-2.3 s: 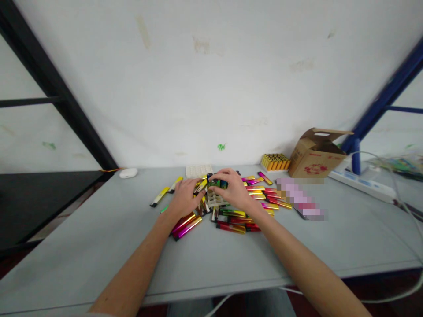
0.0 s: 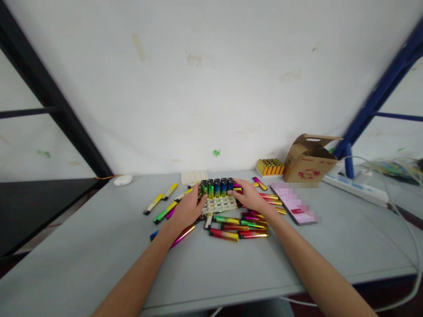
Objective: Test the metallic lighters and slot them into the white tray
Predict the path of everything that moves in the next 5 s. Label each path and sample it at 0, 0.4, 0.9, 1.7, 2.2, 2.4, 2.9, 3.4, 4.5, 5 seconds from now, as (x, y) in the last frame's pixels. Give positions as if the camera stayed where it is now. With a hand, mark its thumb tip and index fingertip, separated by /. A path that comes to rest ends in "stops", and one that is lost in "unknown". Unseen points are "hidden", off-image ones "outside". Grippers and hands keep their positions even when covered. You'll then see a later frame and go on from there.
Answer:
green-gold metallic lighter: (227, 219) (227, 219) (227, 219) (227, 219) (227, 219) (221, 217) (225, 218) (235, 184) (246, 190) (242, 191)
left hand: (205, 194)/(204, 187) (206, 193)/(206, 190) (206, 193)/(204, 188) (205, 194)/(204, 187) (189, 185)/(194, 188) (189, 186)/(194, 190) (188, 186)/(193, 188) (189, 186)/(193, 189) (192, 188)/(196, 194) (194, 189)/(196, 196)
right hand: (229, 191)/(227, 182) (228, 191)/(228, 187) (228, 191)/(227, 188) (231, 192)/(232, 185) (227, 202)/(228, 210) (220, 219)/(225, 219) (226, 223)/(228, 219) (237, 180)/(236, 184) (244, 176)/(248, 195) (239, 181)/(244, 197)

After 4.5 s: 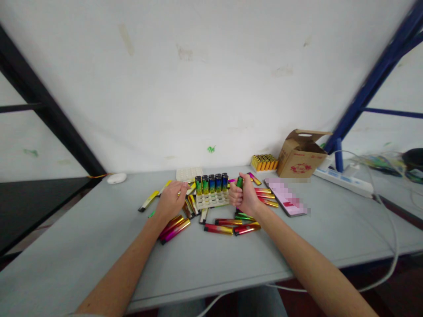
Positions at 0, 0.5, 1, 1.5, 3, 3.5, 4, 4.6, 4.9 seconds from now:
green-gold metallic lighter: (239, 185) (236, 186) (234, 187) (233, 187) (224, 184) (201, 187) stops
left hand: (187, 185)/(191, 190) (189, 186)/(191, 192) (189, 186)/(191, 193) (190, 186)/(190, 195) (191, 187)/(192, 194) (200, 205)/(195, 188) (205, 209)/(199, 189) (205, 210)/(200, 187) (205, 210)/(198, 190)
right hand: (237, 172)/(242, 190) (233, 177)/(238, 192) (231, 179)/(235, 192) (230, 180)/(234, 193) (226, 185)/(224, 180) (205, 191)/(203, 186) (201, 192)/(198, 184) (202, 190)/(197, 184) (215, 184)/(209, 177)

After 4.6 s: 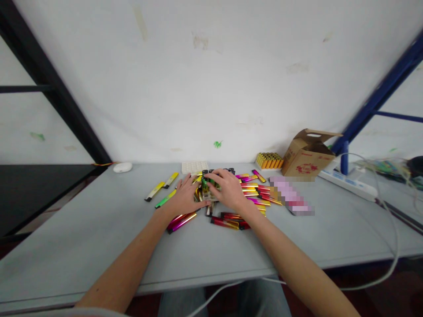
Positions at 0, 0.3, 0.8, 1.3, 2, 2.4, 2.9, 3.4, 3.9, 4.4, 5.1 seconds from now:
silver-gold metallic lighter: (171, 180) (171, 180) (171, 180) (171, 180) (171, 180) (171, 180) (172, 178) (176, 181) (190, 167) (211, 178) (223, 188)
left hand: (210, 203)/(206, 181) (210, 203)/(203, 183) (207, 194)/(200, 182) (180, 181)/(187, 178) (187, 184)/(185, 188) (185, 188)/(184, 186) (175, 181)/(172, 175) (172, 183)/(174, 177) (188, 170)/(188, 161) (205, 182)/(206, 175) (212, 188)/(210, 178)
right hand: (210, 183)/(204, 177) (222, 178)/(217, 171) (253, 165)/(249, 169) (247, 171)/(252, 181) (246, 173)/(244, 177) (243, 176)/(242, 179) (243, 176)/(242, 179) (244, 176)/(242, 178) (245, 173)/(241, 166) (220, 193)/(218, 178) (219, 194)/(215, 190)

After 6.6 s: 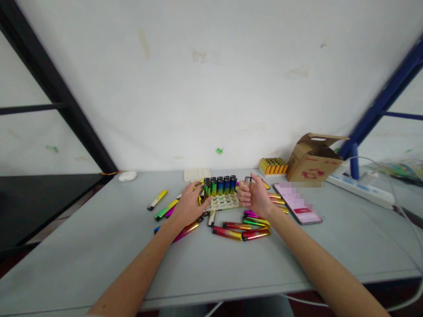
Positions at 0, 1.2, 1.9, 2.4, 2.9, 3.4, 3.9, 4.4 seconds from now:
silver-gold metallic lighter: (248, 183) (250, 185) (243, 190) (247, 185) (257, 178) (250, 182) hidden hidden
right hand: (247, 173)/(249, 190) (248, 176)/(251, 191) (243, 173)/(240, 186) (247, 173)/(248, 189) (254, 176)/(253, 181) (254, 183)/(250, 180) (250, 197)/(243, 198) (248, 198)/(243, 198)

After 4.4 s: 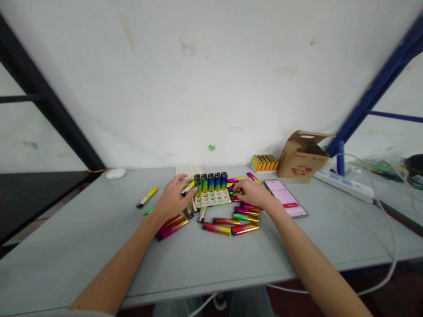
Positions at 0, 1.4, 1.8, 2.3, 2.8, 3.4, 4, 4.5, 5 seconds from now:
green-gold metallic lighter: (235, 194) (243, 174) (244, 173) (250, 176) (245, 174) (249, 175) (247, 176) (245, 177) (244, 177)
left hand: (195, 188)/(194, 183) (188, 184)/(191, 181) stops
right hand: (239, 195)/(234, 194) (244, 168)/(243, 167) (236, 175)/(238, 173) (246, 171)/(246, 171) (244, 167)/(240, 170) (250, 163)/(247, 177) (247, 169)/(246, 179) (244, 171)/(244, 178) (242, 172)/(242, 178)

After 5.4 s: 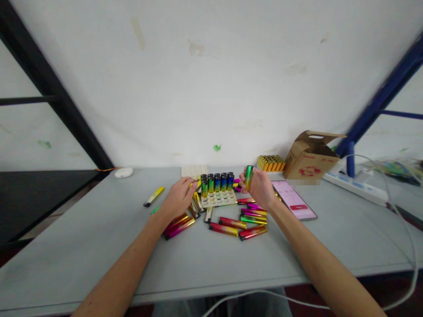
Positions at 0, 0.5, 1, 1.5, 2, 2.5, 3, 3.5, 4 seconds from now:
green-gold metallic lighter: (248, 176) (231, 187) (211, 184) stops
left hand: (196, 183)/(199, 184) (198, 184)/(201, 184) (199, 185)/(202, 185) (199, 185)/(201, 184) (191, 188)/(191, 186) (191, 190)/(191, 186) (186, 187)/(186, 180) (183, 189)/(183, 175) (185, 187)/(185, 180)
right hand: (252, 167)/(246, 172) (226, 188)/(221, 183) (214, 196)/(216, 182) (220, 189)/(211, 181) (251, 179)/(244, 177) (249, 182)/(245, 181) (243, 182)/(241, 181) (246, 196)/(243, 192) (251, 185)/(251, 186)

